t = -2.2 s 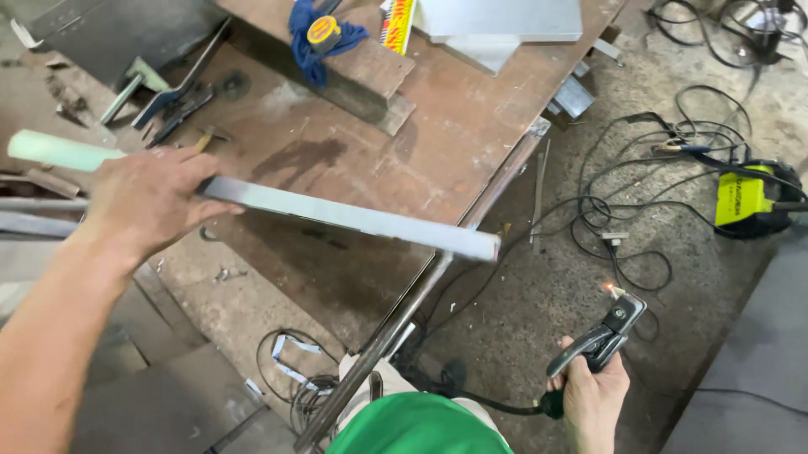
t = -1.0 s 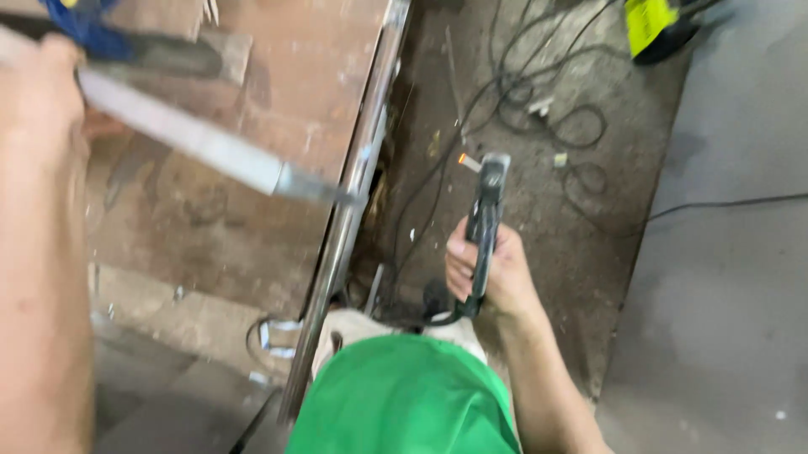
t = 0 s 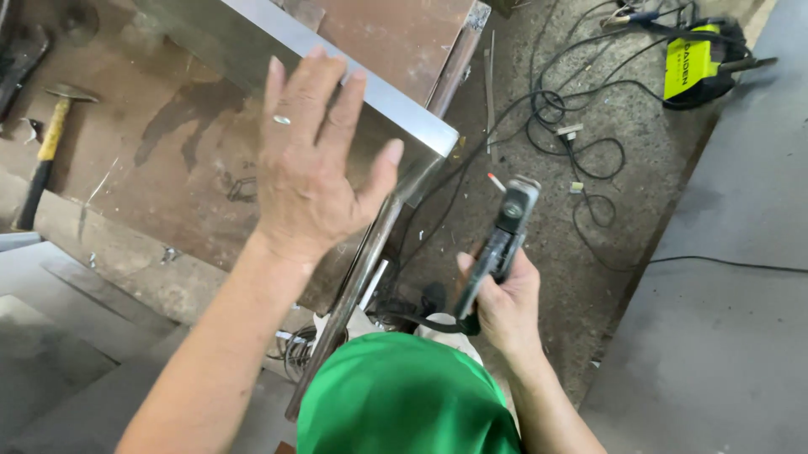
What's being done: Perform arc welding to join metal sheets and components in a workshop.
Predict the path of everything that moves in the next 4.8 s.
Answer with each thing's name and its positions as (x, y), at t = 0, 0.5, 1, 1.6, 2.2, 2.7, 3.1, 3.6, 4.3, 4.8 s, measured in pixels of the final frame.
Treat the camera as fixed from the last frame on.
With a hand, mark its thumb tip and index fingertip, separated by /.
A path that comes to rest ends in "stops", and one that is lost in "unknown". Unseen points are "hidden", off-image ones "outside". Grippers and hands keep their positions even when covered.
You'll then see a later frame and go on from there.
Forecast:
shiny sheet metal panel with folded edges: (309, 95) (237, 79) (280, 55) (293, 49) (279, 54) (269, 37) (252, 19) (243, 16) (272, 37) (237, 7)
black electrode holder with cable: (501, 246) (496, 267) (484, 256) (483, 245) (472, 232) (466, 231) (462, 231) (459, 230) stops
left hand: (394, 143)/(358, 70) (433, 180)/(317, 94) (429, 168)/(353, 104) (437, 230)/(360, 101) (431, 281)/(372, 110) (429, 276)/(371, 108) (426, 278)/(370, 108) (426, 279)/(370, 110) (429, 280)/(375, 115) (427, 279)/(374, 116)
right hand: (463, 260)/(475, 263) (461, 267)/(470, 270) (454, 262)/(468, 268) (451, 259)/(467, 260) (453, 262)/(456, 236) (448, 259)/(450, 236) (445, 260)/(447, 240) (440, 259)/(443, 232) (434, 246)/(442, 239) (432, 251)/(437, 240)

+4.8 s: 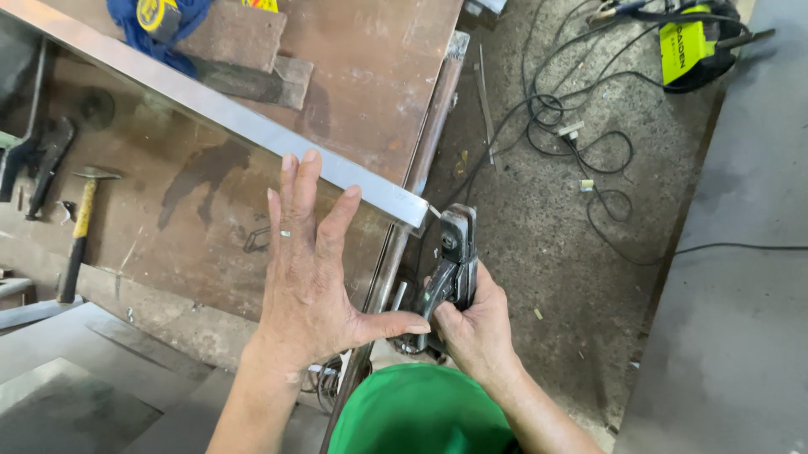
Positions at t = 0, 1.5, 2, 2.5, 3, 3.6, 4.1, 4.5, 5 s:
shiny sheet metal panel with folded edges: (202, 103) (169, 98) (174, 95) (197, 117) (262, 118) (320, 124) (217, 247) (230, 291) (256, 290)
black electrode holder with cable: (453, 267) (443, 275) (447, 274) (483, 285) (543, 276) (694, 290) (614, 209) (504, 136) (489, 141)
left hand: (423, 329)/(348, 182) (418, 338)/(342, 190) (419, 333)/(343, 188) (369, 252)/(342, 183) (419, 218)/(373, 142) (423, 205)/(397, 120) (257, 347)/(280, 297) (297, 392)/(318, 352) (329, 395)/(325, 359)
right hand: (431, 288)/(435, 277) (427, 293)/(430, 271) (431, 295)/(430, 277) (455, 299)/(467, 300) (516, 281)/(521, 282) (666, 279)/(672, 290) (590, 223)/(596, 219) (497, 145)/(498, 138) (473, 165)/(486, 150)

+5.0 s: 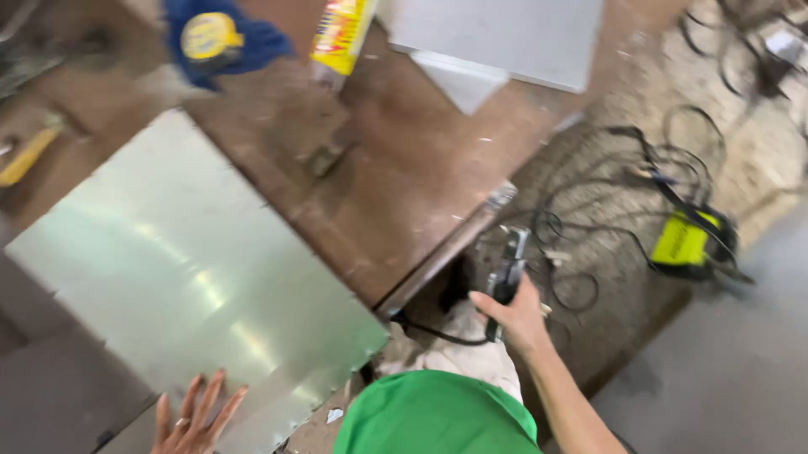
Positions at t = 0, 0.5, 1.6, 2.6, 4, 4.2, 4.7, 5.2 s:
black electrode holder with cable: (506, 280) (570, 299) hidden (598, 274) (646, 360) (667, 337) (704, 318) (704, 312)
long welding electrode rod: hidden hidden (419, 264) (535, 228) (612, 329) (604, 286) (644, 283) (624, 276)
left hand: (226, 425)/(240, 384) (333, 365)/(334, 341) (413, 273)/(408, 272) (552, 228)/(539, 221) (667, 340)/(666, 319) (675, 311)/(670, 293) (712, 285)/(701, 268) (712, 283)/(702, 267)
right hand: (479, 295)/(499, 285) (549, 287)/(565, 290) unknown

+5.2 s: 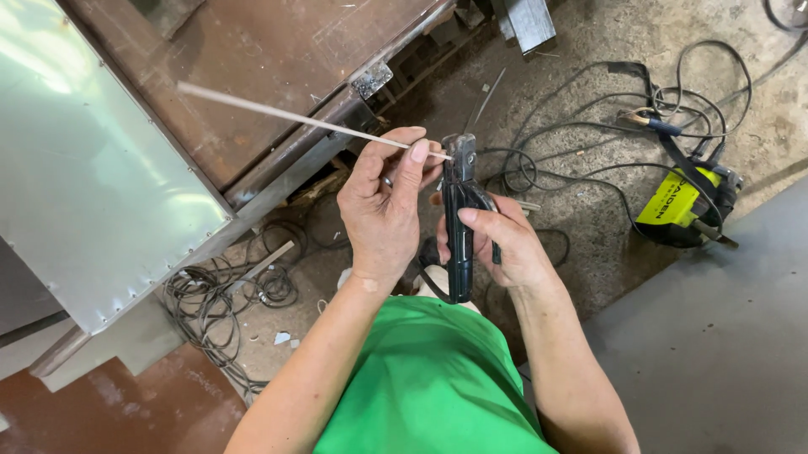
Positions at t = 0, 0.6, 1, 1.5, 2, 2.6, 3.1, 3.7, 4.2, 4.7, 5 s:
shiny sheet metal panel with folded edges: (76, 158) (76, 158) (76, 158) (76, 158) (76, 158) (76, 158) (76, 158) (76, 158) outside outside outside
black electrode holder with cable: (461, 217) (463, 221) (503, 210) (477, 190) (473, 188) (464, 168) (466, 167) (492, 248) (397, 367) outside (165, 451)
long welding electrode rod: (314, 122) (329, 134) (470, 83) (437, 98) (439, 99) (431, 79) (431, 72) (488, 150) (432, 267) (238, 324) (223, 321)
left hand: (419, 152)/(421, 135) (412, 156)/(415, 141) (485, 280)/(468, 302) (349, 271)/(342, 274) (278, 346)/(281, 355) (285, 316)/(287, 328) (260, 309)/(261, 316) (97, 208)/(111, 220) outside outside outside
right hand: (469, 212)/(440, 202) (466, 215)/(441, 199) (500, 200)/(493, 192) (445, 183)/(469, 180) (445, 178)/(463, 178) (433, 159)/(454, 163) (439, 147)/(458, 145) (476, 236)/(483, 247) (389, 349)/(401, 352) (132, 449)/(213, 427) (107, 428)/(191, 417)

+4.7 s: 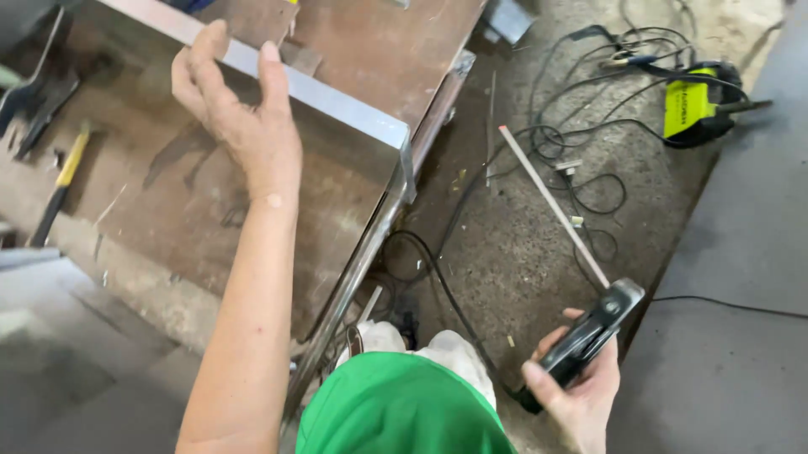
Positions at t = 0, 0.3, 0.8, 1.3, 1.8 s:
shiny sheet metal panel with folded edges: (246, 95) (224, 82) (279, 32) (317, 21) outside
black electrode holder with cable: (581, 343) (560, 341) (561, 152) (537, 127) (527, 113)
long welding electrode rod: (554, 207) (546, 207) (536, 65) (503, 63) (499, 59)
left hand: (272, 48)/(207, 29) (254, 47)/(179, 36) (270, 27)/(208, 33) (268, 20)/(232, 6) (280, 14)/(217, 0)
right hand: (528, 360)/(575, 312) (496, 355)/(554, 312) (511, 163)/(550, 156) (495, 146)/(533, 141) (490, 137)/(527, 131)

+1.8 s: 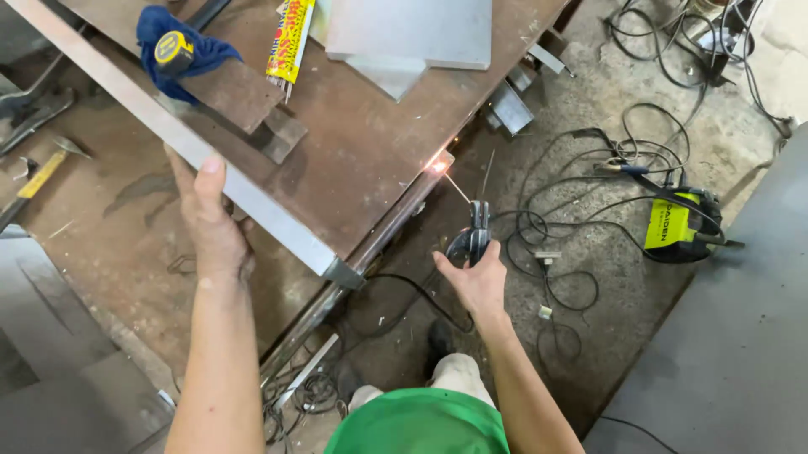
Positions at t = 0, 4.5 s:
shiny sheet metal panel with folded edges: (177, 139) (206, 174)
black electrode holder with cable: (476, 240) (588, 389)
long welding electrode rod: (456, 187) (539, 268)
left hand: (213, 168)/(176, 132) (254, 186)/(244, 177)
right hand: (437, 256)/(476, 254) (523, 394)/(569, 369)

